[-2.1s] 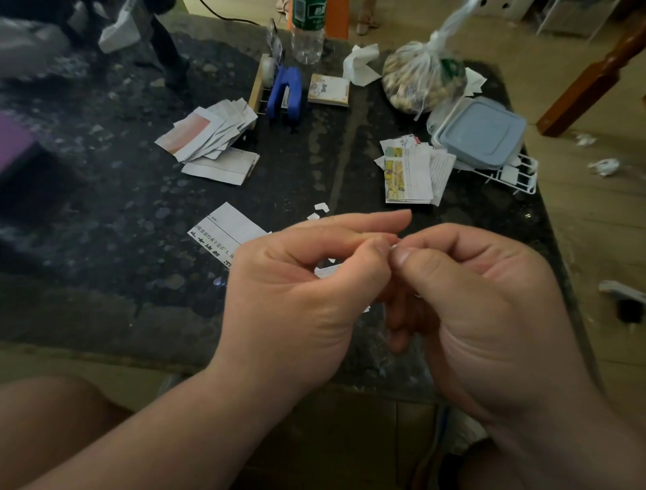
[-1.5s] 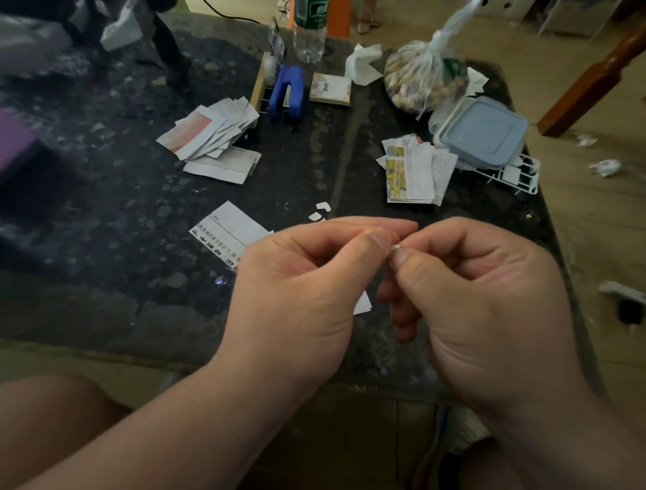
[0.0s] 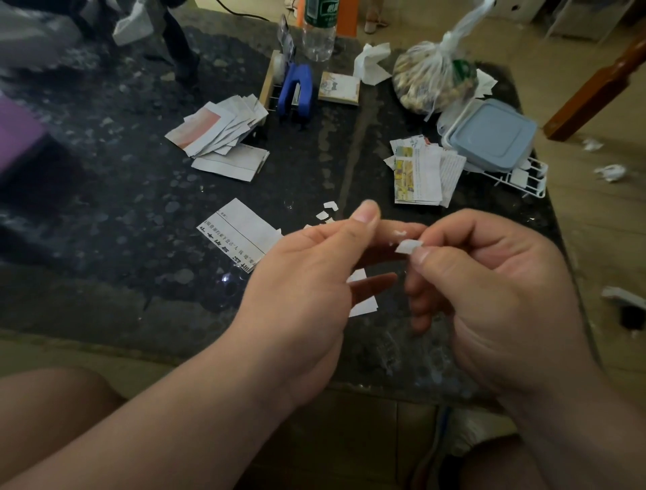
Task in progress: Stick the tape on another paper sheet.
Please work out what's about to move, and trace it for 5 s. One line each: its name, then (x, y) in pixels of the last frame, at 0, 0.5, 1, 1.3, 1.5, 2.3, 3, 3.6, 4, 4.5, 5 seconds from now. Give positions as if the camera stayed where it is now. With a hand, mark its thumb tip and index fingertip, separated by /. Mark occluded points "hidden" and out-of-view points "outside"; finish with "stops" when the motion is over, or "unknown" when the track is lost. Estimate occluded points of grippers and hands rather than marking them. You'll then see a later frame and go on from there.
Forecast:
white printed paper sheet: (361, 300) (361, 300) (361, 300) (361, 300) (361, 300) (306, 316) (354, 264) (388, 269) (399, 273) (395, 276) (373, 288)
small white piece of tape: (408, 247) (392, 243) (363, 234) (363, 232) (372, 249) stops
left hand: (370, 210)/(404, 242) (340, 213)/(351, 209) (224, 217)/(238, 232) (264, 250)/(274, 263) (281, 276)/(282, 265) (314, 311)/(317, 248) (344, 271)/(338, 235) (337, 301)/(368, 259) (346, 298)/(369, 264) (353, 295)/(369, 273) (354, 275)/(347, 280)
right hand: (416, 255)/(408, 264) (394, 244)/(396, 259) (361, 234)/(354, 225) (369, 226)/(359, 213) (367, 220)/(358, 216) (337, 299)/(350, 300) (394, 226)/(349, 232) (380, 260)/(366, 268) (381, 260)/(366, 275) (377, 264)/(374, 291) (399, 214)/(399, 248)

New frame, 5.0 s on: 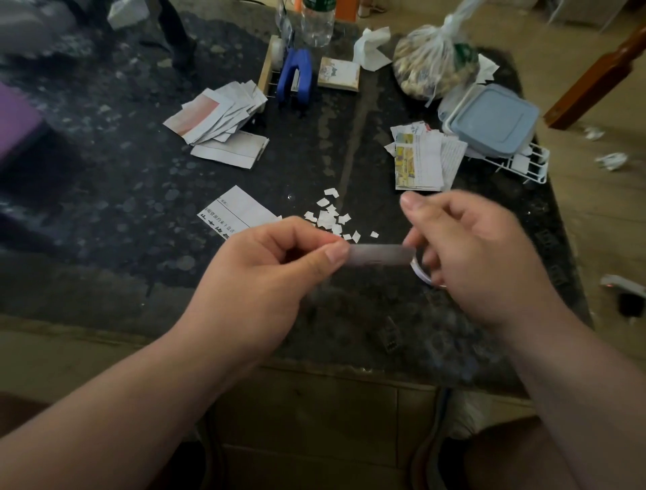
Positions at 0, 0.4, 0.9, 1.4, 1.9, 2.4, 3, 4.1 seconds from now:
white printed paper sheet: (378, 255) (351, 246) (364, 224) (380, 236) (379, 230) (355, 270) (341, 265) (363, 332)
white tape roll: (424, 272) (424, 272) (424, 272) (424, 272) (424, 272) (424, 272) (424, 272) (436, 252)
left hand: (357, 255)/(350, 261) (333, 254)/(342, 253) (333, 278)/(377, 237) (340, 286)/(370, 237) (338, 298)/(366, 241) (342, 229)/(342, 226) (327, 257)/(331, 254) (333, 233)/(341, 262)
right hand: (401, 195)/(401, 231) (334, 270)/(346, 281) (366, 240)/(346, 258) (364, 251)/(349, 264) (372, 246)/(357, 264) (406, 274)/(403, 285) (355, 286)/(353, 291) (418, 279)/(423, 278)

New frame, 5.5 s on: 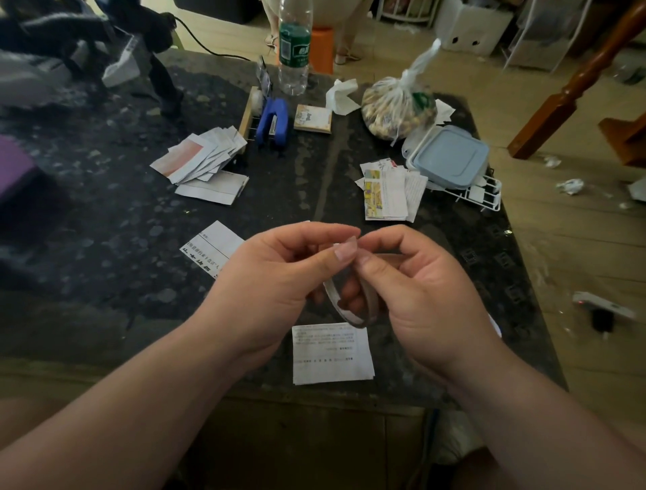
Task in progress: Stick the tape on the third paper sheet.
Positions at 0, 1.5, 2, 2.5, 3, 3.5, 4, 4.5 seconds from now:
white tape roll: (350, 291) (332, 273) (366, 276) (385, 277) (387, 310) (387, 310) (387, 310) hidden
left hand: (353, 251)/(365, 237) (339, 237)/(351, 239) (302, 196)/(303, 202) (306, 250)/(311, 262) (337, 272)/(346, 286) (357, 279)/(377, 286) (342, 296)/(365, 287) (293, 323)/(354, 294)
right hand: (356, 252)/(347, 249) (336, 246)/(325, 265) (362, 234)/(354, 230) (370, 280)/(376, 239) (349, 252)/(347, 268) (359, 265)/(351, 265) (351, 259)/(349, 262) (352, 277)/(348, 283)

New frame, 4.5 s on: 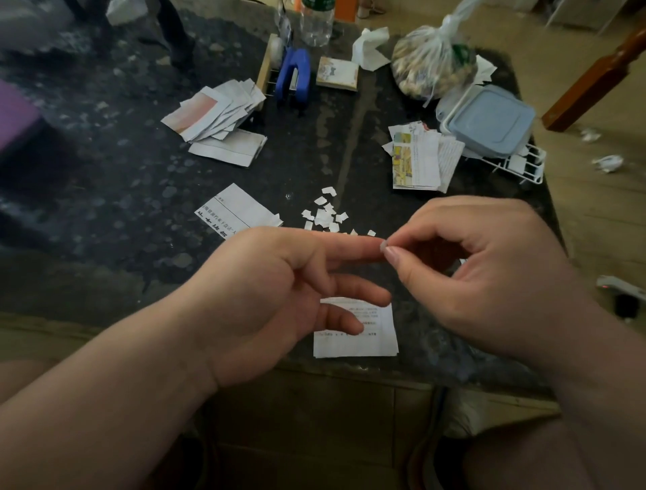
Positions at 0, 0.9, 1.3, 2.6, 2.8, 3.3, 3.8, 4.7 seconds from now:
small white piece of tape: (384, 247) (383, 260) (380, 260) (379, 253) (379, 251) (383, 250) (381, 250) (368, 244)
left hand: (326, 296)/(392, 266) (326, 270)/(402, 281) (328, 271)/(399, 283) (328, 266)/(405, 278) (329, 265)/(407, 275) (329, 269)/(409, 275) (325, 269)/(407, 273) (361, 258)/(369, 269)
right hand: (391, 248)/(387, 254) (389, 266)/(386, 270) (389, 265)/(384, 273) (386, 256)/(384, 269) (387, 256)/(383, 265) (389, 255)/(375, 256) (387, 253)/(382, 259) (366, 243)/(372, 250)

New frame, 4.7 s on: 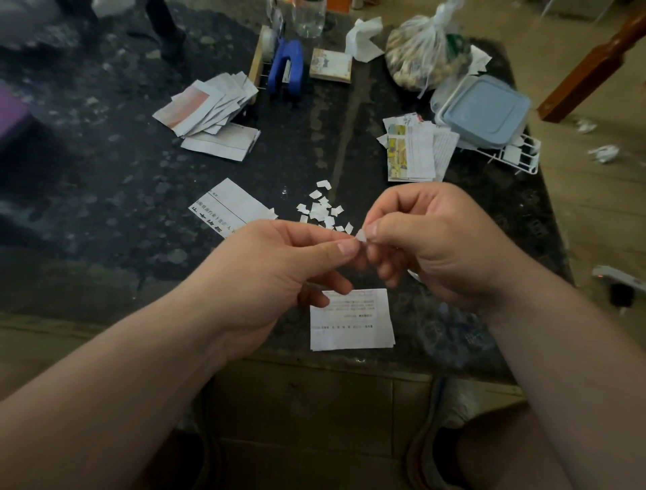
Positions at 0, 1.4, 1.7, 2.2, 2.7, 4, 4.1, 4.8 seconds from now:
white printed paper sheet: (351, 320) (351, 319) (352, 308) (379, 236) (378, 228) (404, 285) (400, 290) (418, 278)
left hand: (355, 250)/(364, 261) (333, 320)/(342, 262) (332, 299)/(338, 260) (337, 264)/(331, 211) (337, 245)/(325, 204) (340, 233)/(330, 199) (349, 255)/(339, 214) (352, 262)/(369, 239)
right hand: (360, 234)/(366, 242) (353, 272)/(366, 261) (365, 308)/(369, 302) (396, 243)/(381, 241) (399, 229)/(386, 220) (407, 256)/(426, 256) (399, 263)/(413, 259) (368, 236)/(353, 258)

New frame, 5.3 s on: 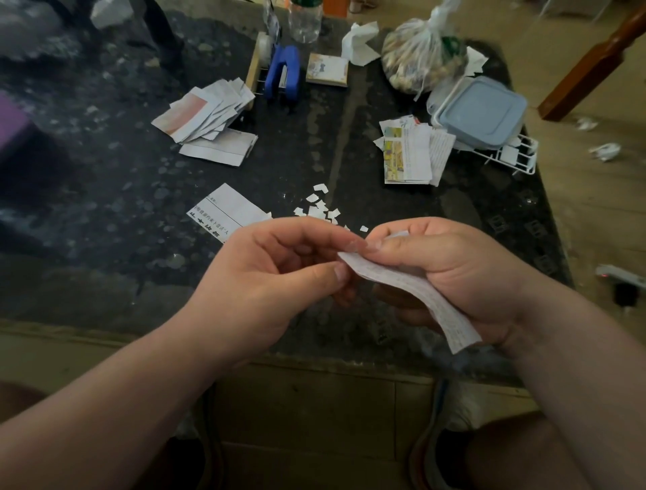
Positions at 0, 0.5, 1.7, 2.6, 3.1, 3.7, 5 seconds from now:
white printed paper sheet: (414, 286) (418, 289) (336, 254) (345, 290) (364, 298) (354, 314) (356, 309)
left hand: (347, 271)/(369, 247) (352, 282)/(368, 263) (317, 244)/(316, 251) (298, 214)/(353, 259) (313, 216)/(306, 235) (327, 250)/(345, 252) (331, 269)/(321, 242)
right hand: (363, 249)/(352, 267) (358, 259)/(358, 279) (353, 234)/(372, 210) (346, 246)/(352, 259) (357, 242)/(357, 252) (345, 242)/(344, 252) (331, 242)/(337, 234)

